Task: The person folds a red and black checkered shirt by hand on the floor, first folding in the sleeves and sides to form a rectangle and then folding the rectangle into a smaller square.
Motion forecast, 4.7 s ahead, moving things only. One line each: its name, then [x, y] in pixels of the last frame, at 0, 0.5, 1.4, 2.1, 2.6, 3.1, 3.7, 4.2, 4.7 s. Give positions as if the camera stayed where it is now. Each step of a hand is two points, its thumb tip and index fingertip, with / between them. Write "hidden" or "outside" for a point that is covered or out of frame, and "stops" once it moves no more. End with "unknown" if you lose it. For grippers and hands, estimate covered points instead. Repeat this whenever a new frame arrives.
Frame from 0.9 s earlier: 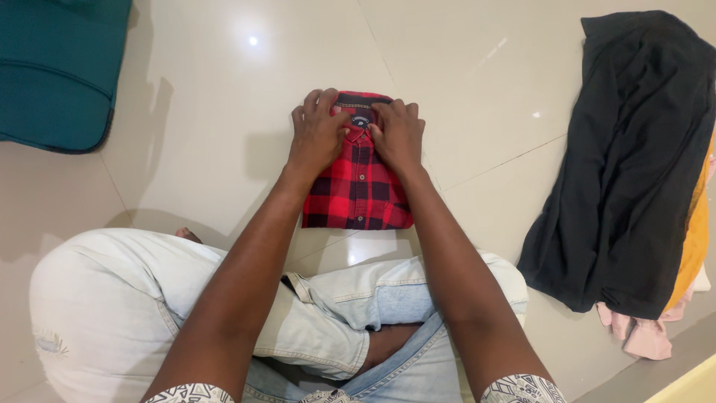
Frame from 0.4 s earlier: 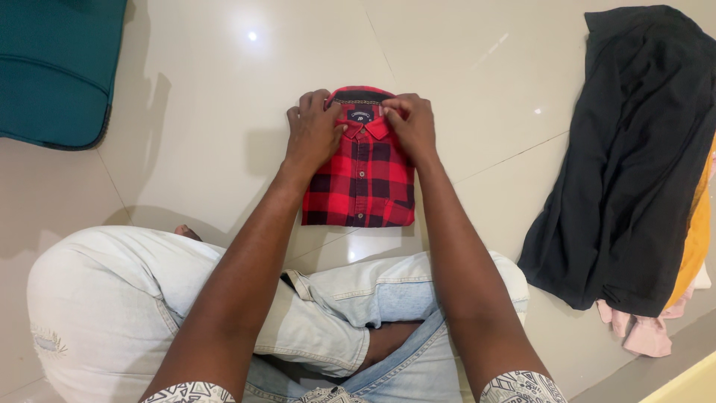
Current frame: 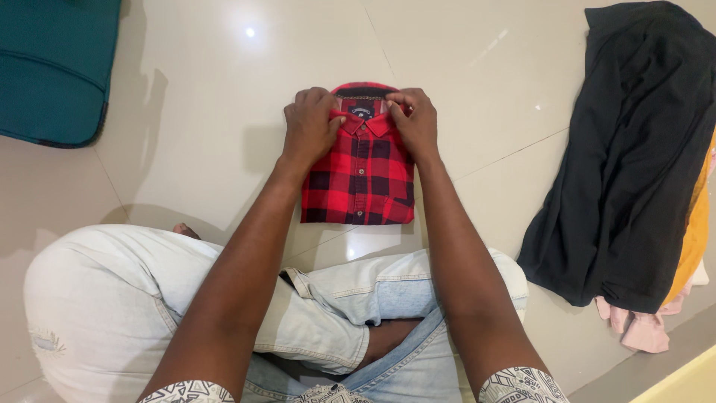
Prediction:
left hand: [343, 120]/[337, 106] [347, 119]/[321, 81] [342, 110]/[314, 98] [321, 114]/[309, 95] [319, 106]/[302, 91] [318, 112]/[304, 97] [313, 107]/[307, 97] [300, 115]/[284, 106] [319, 170]/[300, 173]
right hand: [390, 104]/[390, 99] [391, 122]/[398, 84] [391, 110]/[405, 109] [394, 104]/[405, 108] [426, 100]/[425, 103] [403, 118]/[409, 118] [412, 111]/[412, 105] [409, 119]/[423, 127] [399, 181]/[404, 189]

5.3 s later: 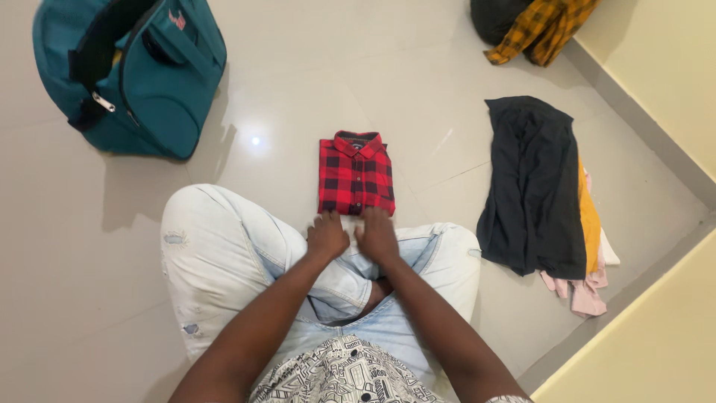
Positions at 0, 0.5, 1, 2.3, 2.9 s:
left hand: [345, 232]/[334, 217] [340, 244]/[338, 244] [352, 240]/[341, 248] [355, 229]/[348, 219] [320, 183]/[303, 179]
right hand: [357, 227]/[364, 214] [350, 246]/[352, 243] [352, 242]/[363, 249] [309, 241]/[308, 241] [386, 186]/[388, 188]

